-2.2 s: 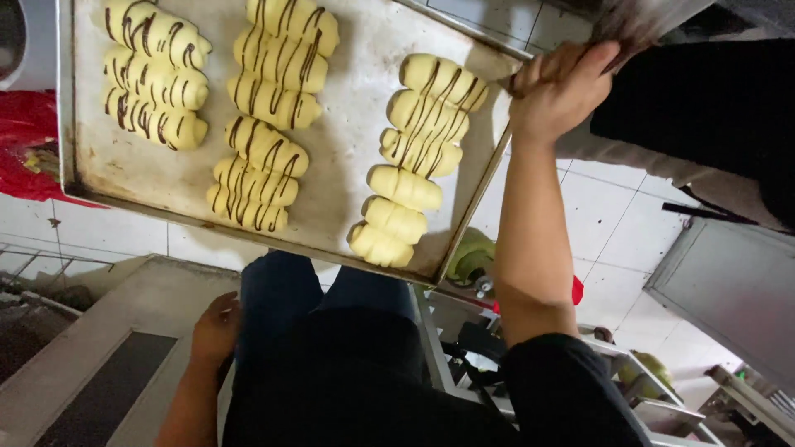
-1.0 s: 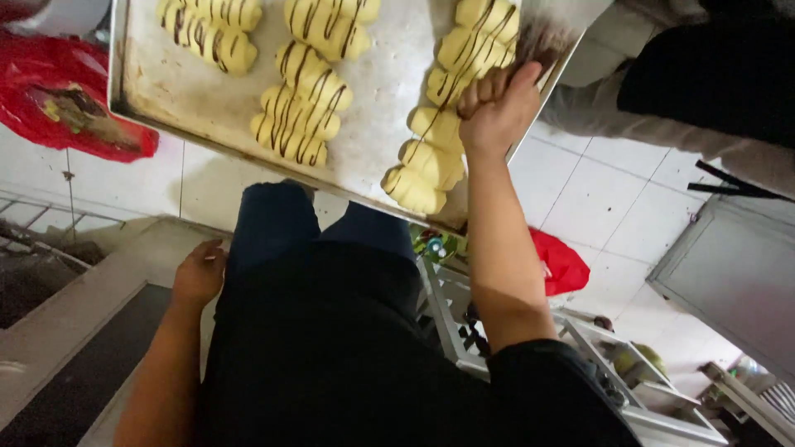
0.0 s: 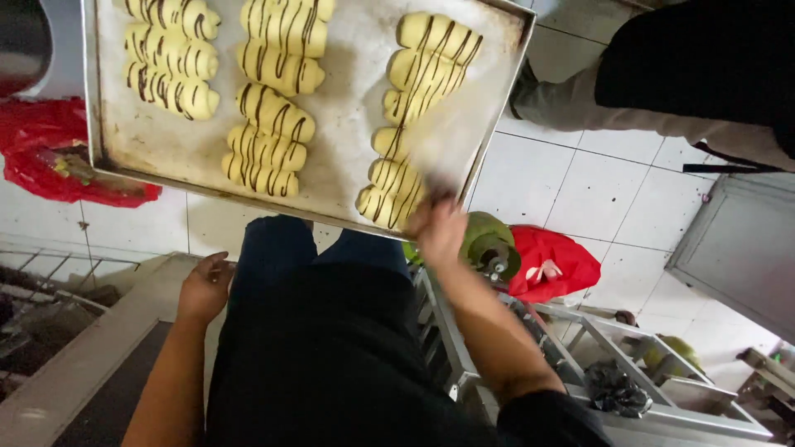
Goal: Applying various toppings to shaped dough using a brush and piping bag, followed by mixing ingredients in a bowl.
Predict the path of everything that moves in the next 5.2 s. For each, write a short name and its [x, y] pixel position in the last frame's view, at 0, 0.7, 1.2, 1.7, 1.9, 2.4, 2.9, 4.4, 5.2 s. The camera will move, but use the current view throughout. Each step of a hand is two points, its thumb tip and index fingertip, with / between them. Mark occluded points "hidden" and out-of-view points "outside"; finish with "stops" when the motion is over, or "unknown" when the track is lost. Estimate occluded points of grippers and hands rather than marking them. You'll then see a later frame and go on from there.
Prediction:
piping bag with chocolate: [445, 155] [531, 149] outside outside outside outside [484, 20] outside outside
left hand: [229, 269]/[226, 259] [236, 274]/[233, 264] [239, 293]/[234, 287] [241, 316]/[237, 309] [244, 300]/[240, 291] [235, 298]/[233, 286] [222, 298]/[219, 290] [111, 275]/[115, 270] [100, 299]/[107, 296]
right hand: [464, 193]/[443, 220] [466, 205]/[455, 213] [432, 55]/[407, 89] [418, 43]/[402, 75] [490, 69]/[464, 91] [495, 37]/[466, 72] [456, 105]/[452, 118] [270, 21]/[262, 48] [116, 9]/[122, 50]

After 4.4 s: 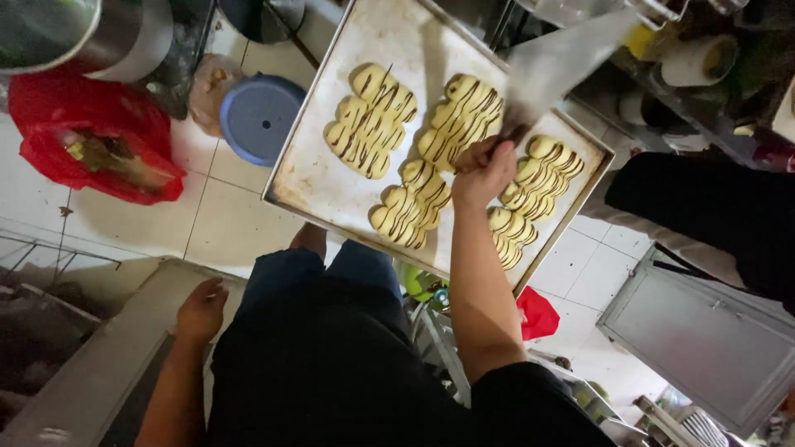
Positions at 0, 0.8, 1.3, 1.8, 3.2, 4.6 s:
piping bag with chocolate: [540, 84] [420, 60] [417, 154] [425, 178] hidden [640, 6]
piping bag with yellow cream: hidden hidden hidden hidden outside [743, 115]
left hand: [223, 292]/[216, 286] [201, 315]/[195, 310] [219, 284]/[214, 277] [217, 281]/[211, 273] [214, 317]/[213, 308] [351, 269]/[354, 252]
right hand: [510, 148]/[484, 157] [420, 121]/[397, 141] [439, 203]/[421, 217] [441, 225]/[417, 238] outside [656, 152]/[686, 148]

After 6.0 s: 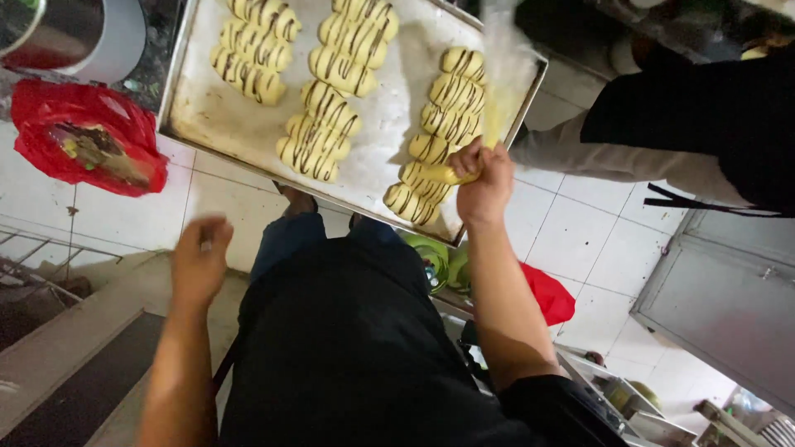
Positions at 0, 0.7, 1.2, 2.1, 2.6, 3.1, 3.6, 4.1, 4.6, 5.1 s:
piping bag with yellow cream: [497, 109] [440, 139] [423, 176] [461, 166] [562, 126] [567, 122] [566, 147] [559, 157] [555, 153] [550, 130]
left hand: [228, 223]/[226, 218] [219, 299]/[215, 300] [222, 285]/[220, 282] [225, 270]/[218, 273] [235, 268]/[228, 267] [365, 251]/[365, 230] [395, 250]/[389, 237] [396, 251]/[394, 237] [376, 257]/[383, 250] [255, 205]/[223, 169]
right hand: [478, 162]/[470, 143] [443, 165]/[436, 179] [427, 204]/[421, 212] [488, 190]/[463, 206] [536, 136]/[523, 143] [553, 138]/[530, 137] [556, 168]/[530, 164] [549, 176]/[526, 173] [546, 174]/[521, 171] [539, 155]/[513, 157]

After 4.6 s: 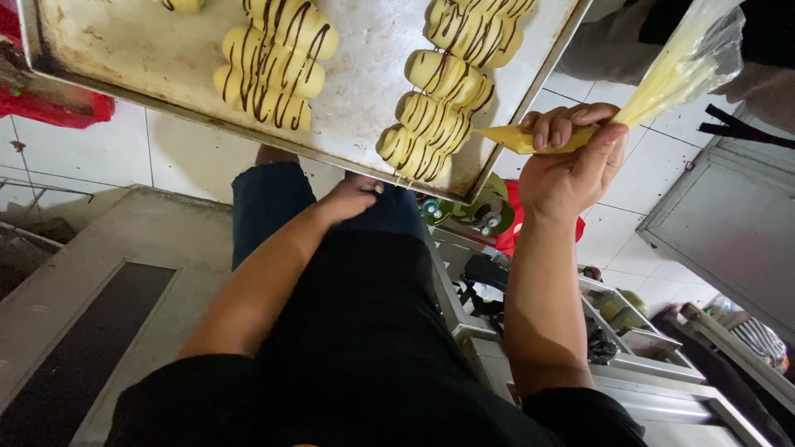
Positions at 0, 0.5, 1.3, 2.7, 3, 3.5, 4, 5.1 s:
piping bag with yellow cream: [646, 99] [663, 70] [683, 56] [530, 232] [528, 236] [534, 230] [571, 220] outside
left hand: [372, 207]/[380, 197] [203, 167]/[139, 124] [233, 195]/[227, 153] [343, 252]/[359, 217] [341, 249]/[358, 214] [338, 205]/[329, 179] [255, 189]/[247, 180] [272, 286]/[266, 280]
right hand: [624, 133]/[582, 124] [633, 116]/[581, 113] [656, 97]/[603, 79] [525, 251]/[494, 232] [523, 255]/[492, 235] [529, 250]/[497, 233] [561, 241]/[519, 230] outside

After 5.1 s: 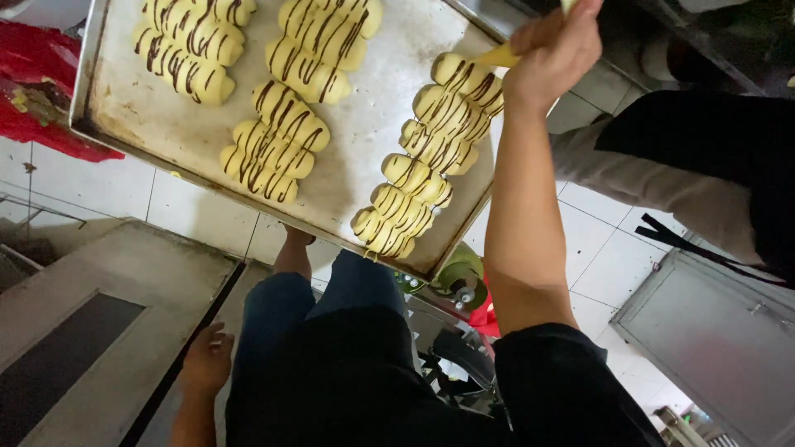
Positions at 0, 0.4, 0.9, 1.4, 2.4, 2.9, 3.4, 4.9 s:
piping bag with yellow cream: [559, 19] [588, 21] [619, 31] [588, 69] [414, 159] [452, 175] [507, 164] outside
left hand: [229, 336]/[225, 329] [233, 333]/[228, 325] [233, 327]/[228, 318] [236, 321]/[230, 314] [227, 325]/[220, 317] [215, 323]/[209, 316] [169, 293]/[158, 274] outside
right hand: [580, 28]/[514, 51] [565, 35]/[604, 20] [632, 71]/[596, 96] [580, 107]/[608, 107] [449, 193]/[438, 219] [452, 211]/[438, 229] [465, 226]/[450, 202] outside

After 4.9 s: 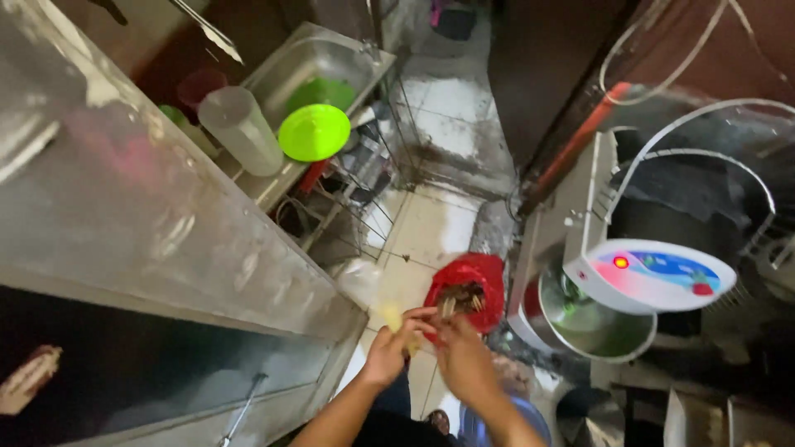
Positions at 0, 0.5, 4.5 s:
piping bag with yellow cream: [379, 304] [367, 267] outside
left hand: [417, 325]/[437, 339] [385, 270]/[399, 275] outside
right hand: [432, 347]/[434, 323] [199, 53]/[201, 0] outside

